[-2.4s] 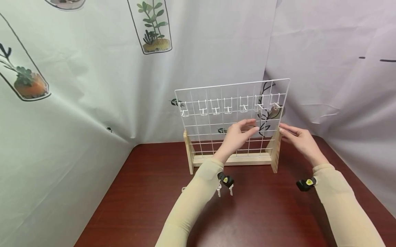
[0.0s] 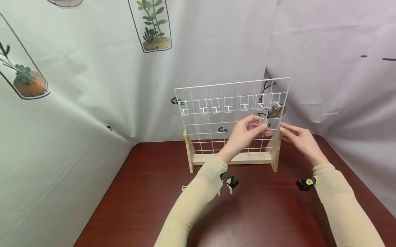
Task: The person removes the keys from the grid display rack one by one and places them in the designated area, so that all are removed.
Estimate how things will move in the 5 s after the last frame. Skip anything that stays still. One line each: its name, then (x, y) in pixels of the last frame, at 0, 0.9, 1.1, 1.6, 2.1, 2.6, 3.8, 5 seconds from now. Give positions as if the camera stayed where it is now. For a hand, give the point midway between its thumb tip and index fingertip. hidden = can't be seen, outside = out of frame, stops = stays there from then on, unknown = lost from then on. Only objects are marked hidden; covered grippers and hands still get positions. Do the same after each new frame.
silver key: (264, 123) (246, 137) (244, 140) (240, 146) (237, 147) (237, 150) (240, 157) (244, 178)
left hand: (266, 124) (248, 137) (247, 140) (242, 147) (238, 148) (237, 150) (239, 157) (242, 178)

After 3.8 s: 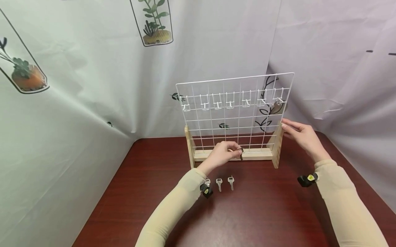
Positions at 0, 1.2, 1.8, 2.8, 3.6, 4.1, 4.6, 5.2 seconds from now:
silver key: (241, 154) (245, 175) (245, 176) (245, 180) stops
left hand: (240, 154) (243, 175) (244, 175) (243, 181) stops

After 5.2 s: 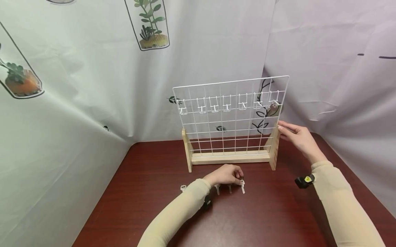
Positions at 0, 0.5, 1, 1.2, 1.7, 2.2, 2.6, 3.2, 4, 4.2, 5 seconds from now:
silver key: (273, 109) (273, 109) (273, 109) (273, 109) (273, 109) (273, 109) (273, 109) (275, 111) (278, 113) stops
left hand: (241, 183) (245, 172) (253, 152) (257, 146) (267, 124) (269, 118) (272, 116) (275, 114) (278, 114) stops

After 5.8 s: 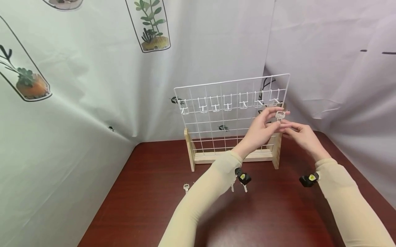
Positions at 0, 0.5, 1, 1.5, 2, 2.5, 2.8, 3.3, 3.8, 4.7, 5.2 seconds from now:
silver key: (280, 117) (274, 123) (267, 127) (263, 132) (261, 137) (261, 148) (260, 152) (259, 160) (261, 170) (262, 179) (261, 178)
left hand: (283, 115) (272, 121) (266, 128) (262, 131) (260, 136) (261, 145) (260, 149) (260, 158) (261, 168) (263, 177) (262, 176)

